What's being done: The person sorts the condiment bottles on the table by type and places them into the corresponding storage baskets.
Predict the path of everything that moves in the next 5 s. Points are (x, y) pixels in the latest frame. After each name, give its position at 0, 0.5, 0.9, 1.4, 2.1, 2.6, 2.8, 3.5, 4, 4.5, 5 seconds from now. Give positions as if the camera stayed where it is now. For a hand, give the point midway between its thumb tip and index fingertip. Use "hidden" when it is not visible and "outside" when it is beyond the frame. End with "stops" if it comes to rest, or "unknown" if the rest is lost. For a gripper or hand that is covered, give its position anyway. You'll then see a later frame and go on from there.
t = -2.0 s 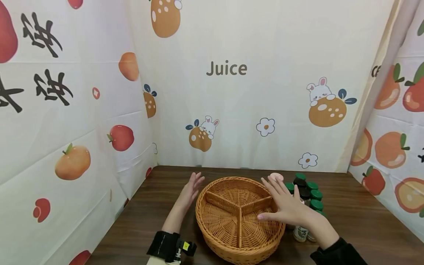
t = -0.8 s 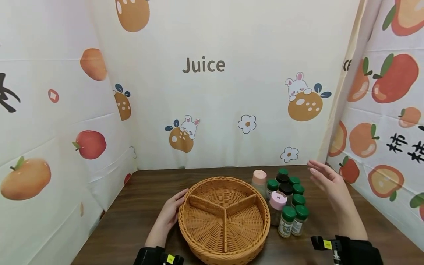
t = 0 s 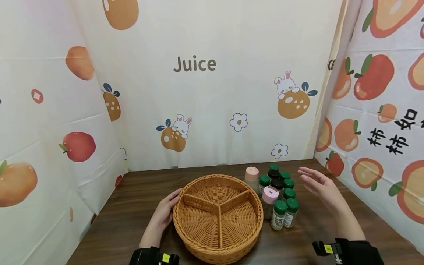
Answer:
green-capped spice bottle: (278, 215) (278, 215) (278, 215) (278, 215) (276, 215) (273, 204) (269, 201) (252, 194) (235, 192) (217, 199) (213, 204)
right hand: (302, 173) (287, 187) (280, 200) (279, 208) (276, 207) (273, 195) (270, 191) (253, 185) (233, 184) (214, 191) (209, 196)

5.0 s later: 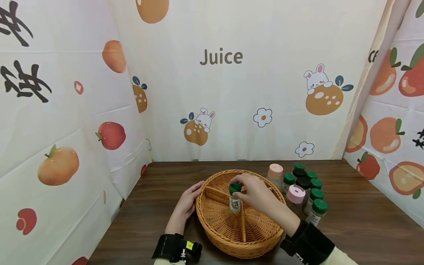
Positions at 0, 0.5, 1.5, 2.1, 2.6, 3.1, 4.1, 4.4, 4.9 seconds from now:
right hand: (231, 191) (232, 197) (235, 199) (242, 201) (246, 204) (249, 210) (256, 222) (257, 225) (260, 233)

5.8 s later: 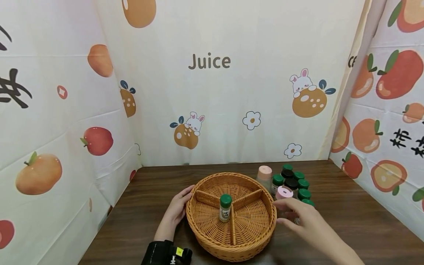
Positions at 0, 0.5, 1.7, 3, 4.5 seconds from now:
green-capped spice bottle: (307, 204) (307, 204) (307, 204) (303, 214) (302, 216)
right hand: (275, 215) (291, 210) (313, 204) (306, 207) (305, 208)

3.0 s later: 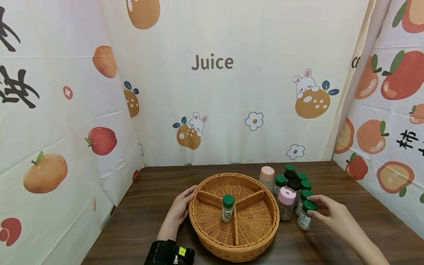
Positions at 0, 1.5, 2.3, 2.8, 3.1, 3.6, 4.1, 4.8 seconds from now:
green-capped spice bottle: (306, 215) (305, 216) (305, 218) (305, 220) (304, 222) (304, 225) (303, 224) (299, 222)

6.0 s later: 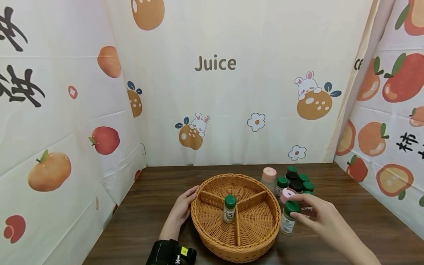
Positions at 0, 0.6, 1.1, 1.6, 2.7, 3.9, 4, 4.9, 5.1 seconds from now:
green-capped spice bottle: (290, 218) (282, 218) (276, 222) (272, 226) (253, 224) (237, 213) (236, 212) (230, 216) (230, 216)
right hand: (291, 209) (283, 210) (277, 215) (271, 218) (249, 213) (235, 206) (234, 206) (224, 212) (225, 213)

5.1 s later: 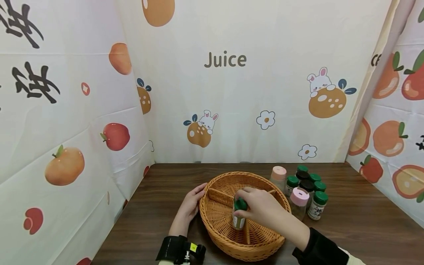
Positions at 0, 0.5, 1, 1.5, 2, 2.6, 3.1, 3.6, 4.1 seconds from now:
right hand: (234, 211) (238, 212) (239, 213) (245, 209) (255, 203) (268, 196) (277, 194) (288, 193) (299, 194)

